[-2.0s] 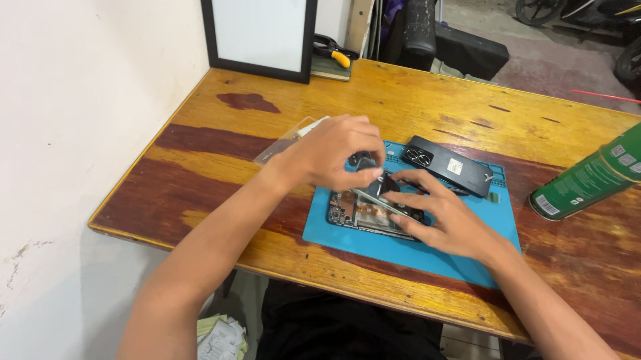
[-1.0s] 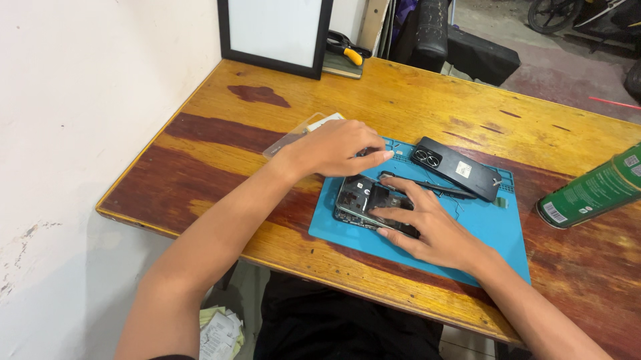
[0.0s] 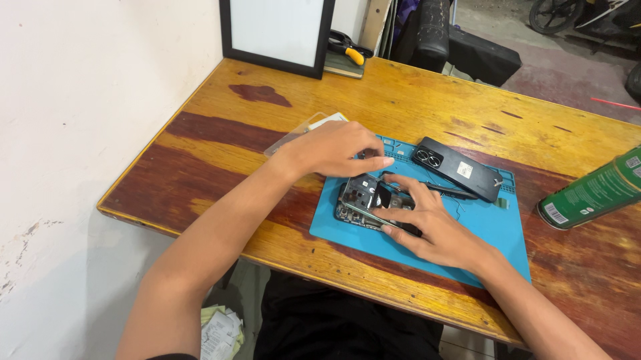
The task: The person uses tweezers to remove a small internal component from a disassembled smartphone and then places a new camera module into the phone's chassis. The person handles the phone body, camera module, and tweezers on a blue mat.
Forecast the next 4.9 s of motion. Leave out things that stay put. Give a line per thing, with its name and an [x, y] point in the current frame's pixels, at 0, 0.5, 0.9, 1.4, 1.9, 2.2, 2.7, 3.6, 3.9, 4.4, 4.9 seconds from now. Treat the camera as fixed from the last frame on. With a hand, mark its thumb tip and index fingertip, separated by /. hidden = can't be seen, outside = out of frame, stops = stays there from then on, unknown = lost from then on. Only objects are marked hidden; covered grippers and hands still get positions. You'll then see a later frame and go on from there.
left hand: [390, 162]/[373, 163] [387, 172]/[370, 166] [383, 186]/[373, 164] [377, 194]/[370, 163] [345, 235]/[374, 181] [346, 228]/[373, 184] [351, 217]/[379, 177] stops

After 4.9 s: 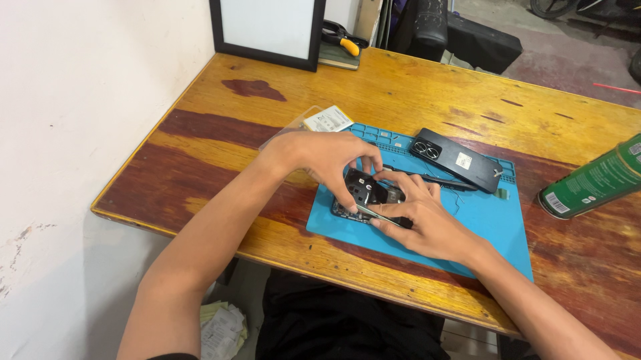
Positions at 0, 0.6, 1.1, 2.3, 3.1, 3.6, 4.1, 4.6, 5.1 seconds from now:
left hand: [348, 211]/[376, 171] [346, 208]/[370, 169] [348, 207]/[369, 171] [350, 212]/[369, 173] [349, 211]/[368, 172] [347, 213]/[367, 173] [346, 215]/[351, 174] [346, 215]/[351, 177] [348, 209]/[359, 171]
right hand: [374, 231]/[366, 214] [374, 231]/[366, 213] [376, 229]/[365, 212] [379, 233]/[371, 220] [377, 234]/[370, 220] [379, 233]/[366, 216] [386, 231]/[367, 215] [383, 233]/[368, 219] [386, 226]/[369, 213]

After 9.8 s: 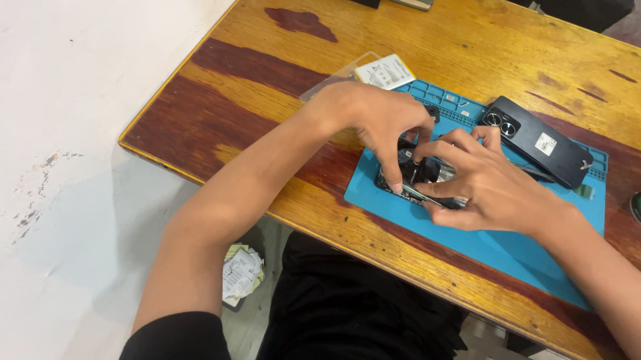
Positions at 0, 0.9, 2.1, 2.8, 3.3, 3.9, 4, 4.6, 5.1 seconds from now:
phone mid-frame housing with silver-green rim: [429, 177] [428, 175] [433, 169] [442, 182] [476, 163] [489, 154] [487, 154] [482, 152] [484, 149]
left hand: [388, 190]/[406, 152] [392, 187]/[410, 149] [401, 182]/[411, 137] [406, 192]/[432, 142] [431, 136]/[418, 134] [466, 140]/[459, 156] [470, 143]/[458, 158] [458, 154]/[460, 158] [464, 152]/[461, 160]
right hand: [435, 214]/[418, 195] [432, 212]/[416, 194] [436, 210]/[427, 186] [436, 218]/[435, 189] [483, 191]/[462, 177] [491, 185]/[477, 163] [489, 187]/[476, 166] [482, 190]/[478, 161] [479, 189]/[480, 159]

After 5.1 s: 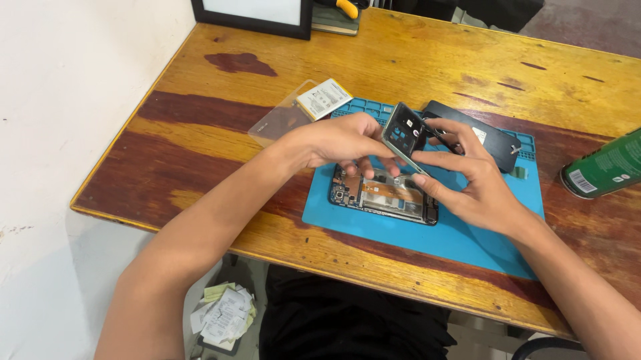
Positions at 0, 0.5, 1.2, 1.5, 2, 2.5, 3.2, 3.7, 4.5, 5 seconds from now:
phone mid-frame housing with silver-green rim: [414, 148] [426, 140] [426, 139] [425, 140] [422, 141] [420, 144] [428, 140] [429, 139] [384, 169] [375, 179]
left hand: [397, 154]/[399, 161] [406, 160]/[398, 173] [404, 143]/[404, 161] [402, 143]/[403, 159] [402, 147]/[405, 154] [395, 155]/[410, 159] [389, 150]/[405, 153] [396, 154]/[397, 153] [361, 80]/[360, 84] [358, 131]/[353, 121]
right hand: [417, 185]/[411, 158] [423, 177]/[419, 150] [424, 176]/[422, 149] [423, 178]/[420, 150] [421, 176]/[416, 152] [422, 178]/[418, 154] [426, 177]/[421, 147] [429, 168]/[419, 150] [389, 199]/[375, 180] [386, 209]/[372, 191]

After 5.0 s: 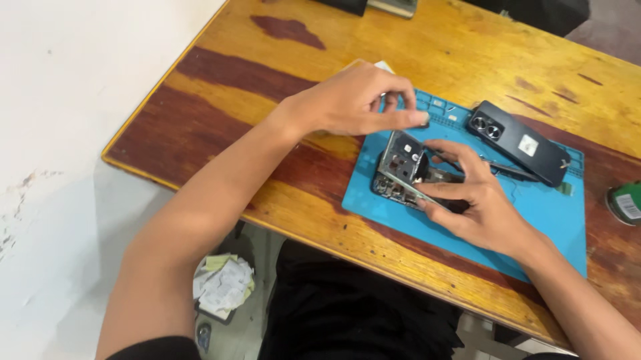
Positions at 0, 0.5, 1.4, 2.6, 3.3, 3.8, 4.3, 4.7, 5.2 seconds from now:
left hand: [420, 125]/[408, 113] [386, 189]/[408, 130] [386, 192]/[409, 141] [374, 178]/[400, 139] [381, 185]/[402, 138] stops

